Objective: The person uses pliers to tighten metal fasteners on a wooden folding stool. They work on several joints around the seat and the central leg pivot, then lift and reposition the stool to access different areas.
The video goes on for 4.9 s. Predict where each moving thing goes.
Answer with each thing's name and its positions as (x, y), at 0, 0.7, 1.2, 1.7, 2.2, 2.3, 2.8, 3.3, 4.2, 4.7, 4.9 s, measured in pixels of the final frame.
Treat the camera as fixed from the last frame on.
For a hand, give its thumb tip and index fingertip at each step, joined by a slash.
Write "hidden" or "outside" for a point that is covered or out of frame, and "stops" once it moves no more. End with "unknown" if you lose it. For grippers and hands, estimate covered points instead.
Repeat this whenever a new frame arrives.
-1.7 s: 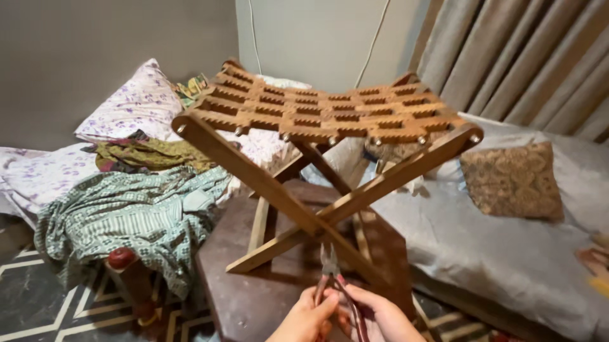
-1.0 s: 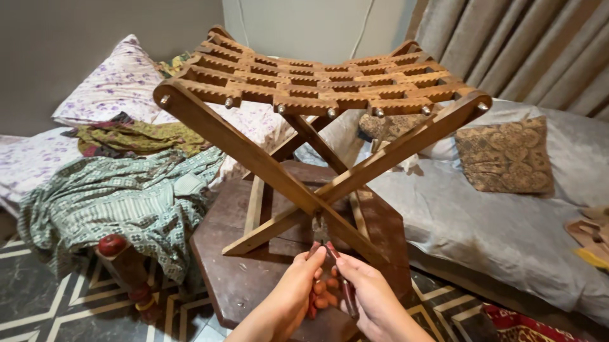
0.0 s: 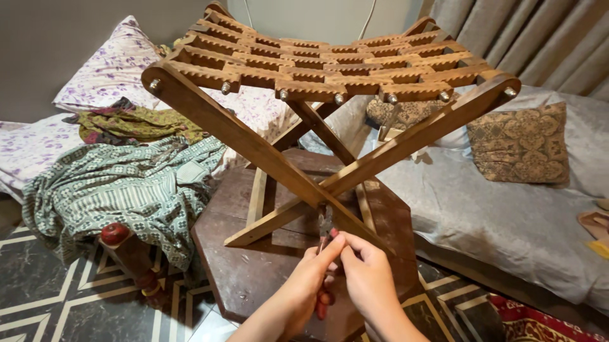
red-handled pliers: (326, 237) (327, 238) (324, 237) (326, 236) (329, 237) (331, 237) (323, 225) (323, 238) (326, 239) stops
left hand: (336, 238)/(334, 261) (337, 238)/(336, 251) (333, 237)/(332, 252) (335, 238)/(334, 250) (333, 236)/(339, 268) (331, 237)/(345, 269) (318, 232)/(344, 247) (337, 241)/(333, 253) (346, 242)/(328, 250) (340, 238)/(335, 254) (338, 236)/(337, 252)
right hand: (343, 242)/(330, 237) (345, 254)/(334, 237) (340, 246)/(326, 234) (341, 245)/(328, 233) (341, 238)/(325, 231) (337, 233)/(322, 226) (324, 245)/(328, 228) (348, 247)/(330, 235) (352, 247)/(332, 237) (349, 241)/(331, 232) (344, 238)/(327, 229)

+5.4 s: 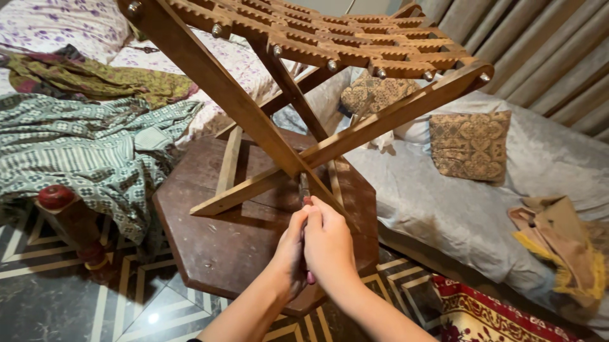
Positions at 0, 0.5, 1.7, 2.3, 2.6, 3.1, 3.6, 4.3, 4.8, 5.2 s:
red-handled pliers: (306, 203) (312, 206) (300, 205) (298, 208) (294, 219) (300, 213) (301, 210) (287, 222) (208, 202) (255, 145)
left hand: (305, 205)/(323, 228) (312, 208)/(327, 232) (300, 209)/(324, 225) (302, 217)/(316, 230) (295, 230)/(293, 231) (311, 222)/(296, 223) (320, 226)/(298, 230) (282, 220)/(284, 238) (192, 206)/(207, 212) (111, 103)/(136, 109)
right hand: (316, 210)/(309, 202) (317, 210)/(307, 201) (308, 217)/(307, 205) (310, 222)/(304, 209) (314, 236)/(303, 221) (312, 236)/(301, 220) (315, 229)/(304, 214) (292, 249)/(287, 242) (224, 208)/(210, 209) (243, 157)/(252, 147)

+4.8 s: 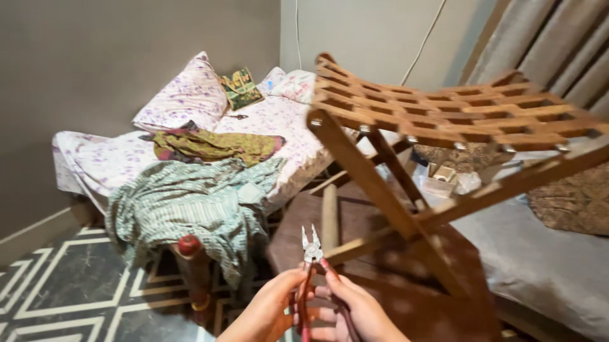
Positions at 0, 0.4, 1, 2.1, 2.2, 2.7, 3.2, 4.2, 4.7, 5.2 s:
red-handled pliers: (314, 268) (353, 213) (368, 159) (393, 132) (411, 147) (543, 202) outside (363, 183) (420, 171) (476, 168)
wooden folding stool: (419, 166) (419, 166) (419, 166) (353, 151) (354, 153) (386, 177) (356, 155) (402, 201) (394, 192) (376, 184)
left hand: (302, 271)/(312, 276) (236, 179)/(250, 181) (287, 96)/(291, 50) (290, 90)/(299, 79) (288, 88)/(297, 77) (294, 107)/(298, 98) (289, 124)/(298, 97) (416, 91)/(415, 107) (390, 83)/(390, 97) (350, 72)/(351, 85)
right hand: (331, 275)/(314, 274) (344, 225)/(348, 214) (330, 166)/(354, 176) (362, 150)/(378, 153) (374, 165)/(397, 159) (479, 223)/(523, 199) outside (370, 159)/(368, 178) (416, 154)/(423, 168) (443, 163)/(472, 174)

